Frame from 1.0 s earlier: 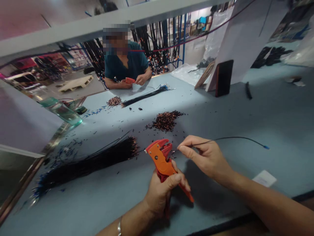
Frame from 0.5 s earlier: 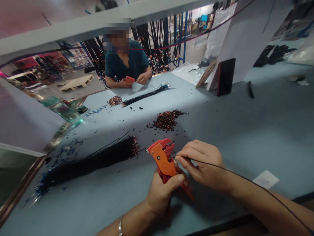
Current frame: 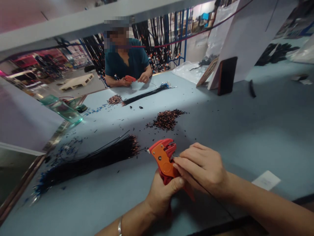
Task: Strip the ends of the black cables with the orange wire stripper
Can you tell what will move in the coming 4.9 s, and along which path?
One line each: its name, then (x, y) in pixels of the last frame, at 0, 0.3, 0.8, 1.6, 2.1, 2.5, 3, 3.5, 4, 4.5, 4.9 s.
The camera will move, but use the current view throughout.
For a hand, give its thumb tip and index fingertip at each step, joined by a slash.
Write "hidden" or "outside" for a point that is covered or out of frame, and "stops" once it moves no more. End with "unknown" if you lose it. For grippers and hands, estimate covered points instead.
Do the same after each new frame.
black cable with blue tip: (215, 198) (215, 197) (214, 197) (215, 186) (217, 185) (217, 185) (216, 187) (215, 188) (218, 184) (214, 192) (213, 180)
left hand: (185, 178)/(182, 174) (183, 176)/(181, 167) (182, 174)/(181, 171) (183, 175)/(182, 172) (183, 175)/(183, 176) (184, 176)/(185, 179) (182, 175)/(180, 167) (183, 173)/(184, 186) (183, 173)/(179, 181) (182, 170)/(177, 185) (180, 169)/(176, 174)
right hand: (179, 163)/(176, 166) (180, 165)/(174, 166) (180, 164)/(174, 163) (177, 165)/(172, 168) (180, 158)/(173, 160) (179, 156)/(172, 158) (176, 160)/(170, 162) (175, 160)/(170, 162) (176, 160)/(171, 161) (178, 161)/(173, 165) (178, 157)/(174, 159)

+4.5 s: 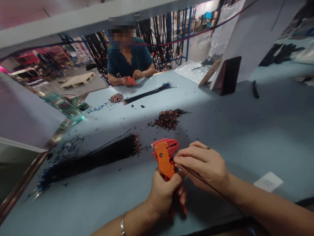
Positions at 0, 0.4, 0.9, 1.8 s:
orange wire stripper: (167, 168) (166, 166) (155, 163) (156, 168)
black cable with blue tip: (217, 191) (216, 180) (243, 142) (186, 133)
left hand: (184, 170)/(178, 184) (182, 168)/(178, 173) (152, 157)/(157, 163) (151, 164)/(157, 168)
right hand: (180, 160)/(175, 164) (180, 156)/(176, 158) (190, 136)/(190, 139) (170, 160)/(171, 163)

